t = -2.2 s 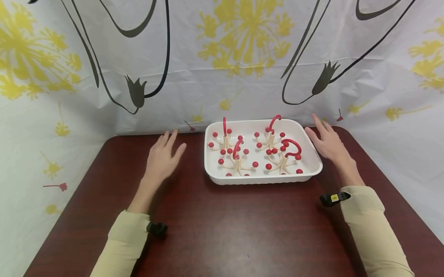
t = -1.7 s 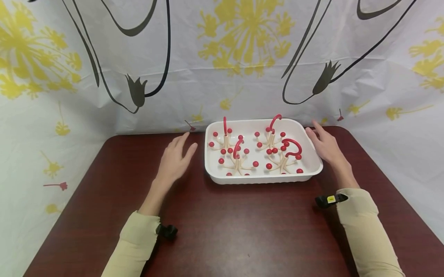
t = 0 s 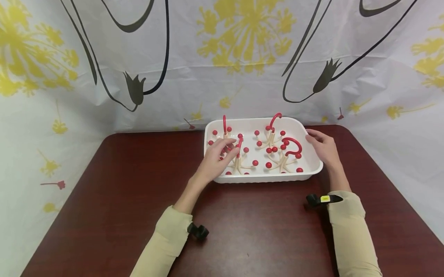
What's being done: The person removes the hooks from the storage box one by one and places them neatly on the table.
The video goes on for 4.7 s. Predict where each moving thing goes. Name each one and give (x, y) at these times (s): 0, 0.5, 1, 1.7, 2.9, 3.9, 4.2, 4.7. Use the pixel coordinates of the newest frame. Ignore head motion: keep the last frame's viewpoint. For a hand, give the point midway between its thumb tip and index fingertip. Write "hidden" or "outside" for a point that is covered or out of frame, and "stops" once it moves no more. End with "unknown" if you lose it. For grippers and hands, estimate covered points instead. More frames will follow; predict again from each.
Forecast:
beige multi-prong hook with red tips: (237, 158) (237, 158) (237, 156) (231, 148) (199, 145) (182, 143) (181, 142) (182, 139)
left hand: (241, 147) (245, 150) (245, 148) (237, 139) (205, 132) (185, 130) (182, 128) (183, 125)

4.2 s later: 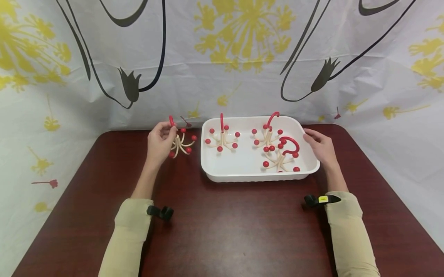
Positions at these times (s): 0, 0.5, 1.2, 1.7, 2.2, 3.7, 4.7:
left hand: (179, 126) (179, 123) (181, 123) (181, 123) (179, 120) (216, 122) (230, 126)

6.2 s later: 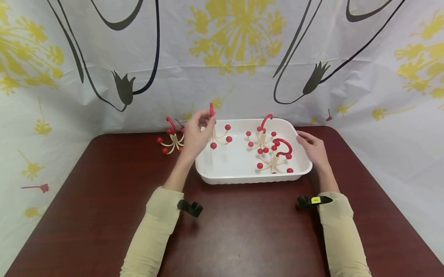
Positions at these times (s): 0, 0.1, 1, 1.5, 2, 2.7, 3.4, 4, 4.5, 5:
beige multi-prong hook with red tips: (213, 129) (212, 128) (178, 120) (161, 119) (148, 121) (140, 127) (140, 137) (143, 140) stops
left hand: (218, 117) (216, 115) (183, 102) (162, 101) (148, 103) (136, 112) (134, 124) (137, 129) (138, 130) (135, 128)

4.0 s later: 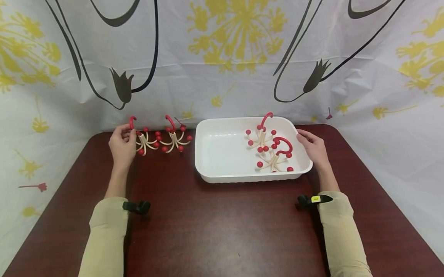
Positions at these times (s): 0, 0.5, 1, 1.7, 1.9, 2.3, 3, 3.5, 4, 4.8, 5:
left hand: (136, 128) (137, 128) (134, 126) (145, 124) (154, 126) (167, 126) (187, 126) (204, 128) (221, 130) (252, 140) (259, 142)

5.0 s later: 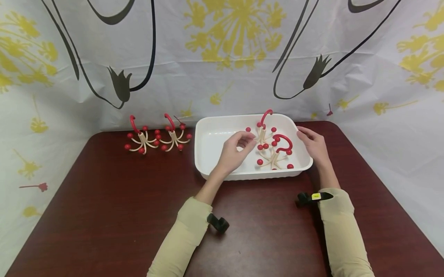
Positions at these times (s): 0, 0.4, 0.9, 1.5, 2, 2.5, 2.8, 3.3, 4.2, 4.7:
beige multi-prong hook with red tips: (275, 155) (275, 155) (275, 155) (276, 155) (274, 154) (277, 150) (277, 150) (265, 147) (237, 142) (216, 144)
left hand: (259, 140) (274, 145) (288, 148) (295, 151) (291, 149) (295, 147) (294, 146) (280, 142) (249, 134) (225, 134)

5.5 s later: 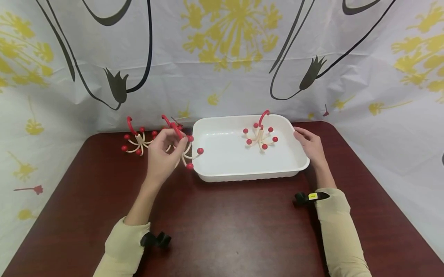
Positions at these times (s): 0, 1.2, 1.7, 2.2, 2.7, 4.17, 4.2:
beige multi-prong hook with red tips: (180, 149) (140, 156) (128, 160) (122, 161) stops
left hand: (187, 138) (142, 143) (129, 145) (122, 146) (127, 151) (106, 146) (105, 146)

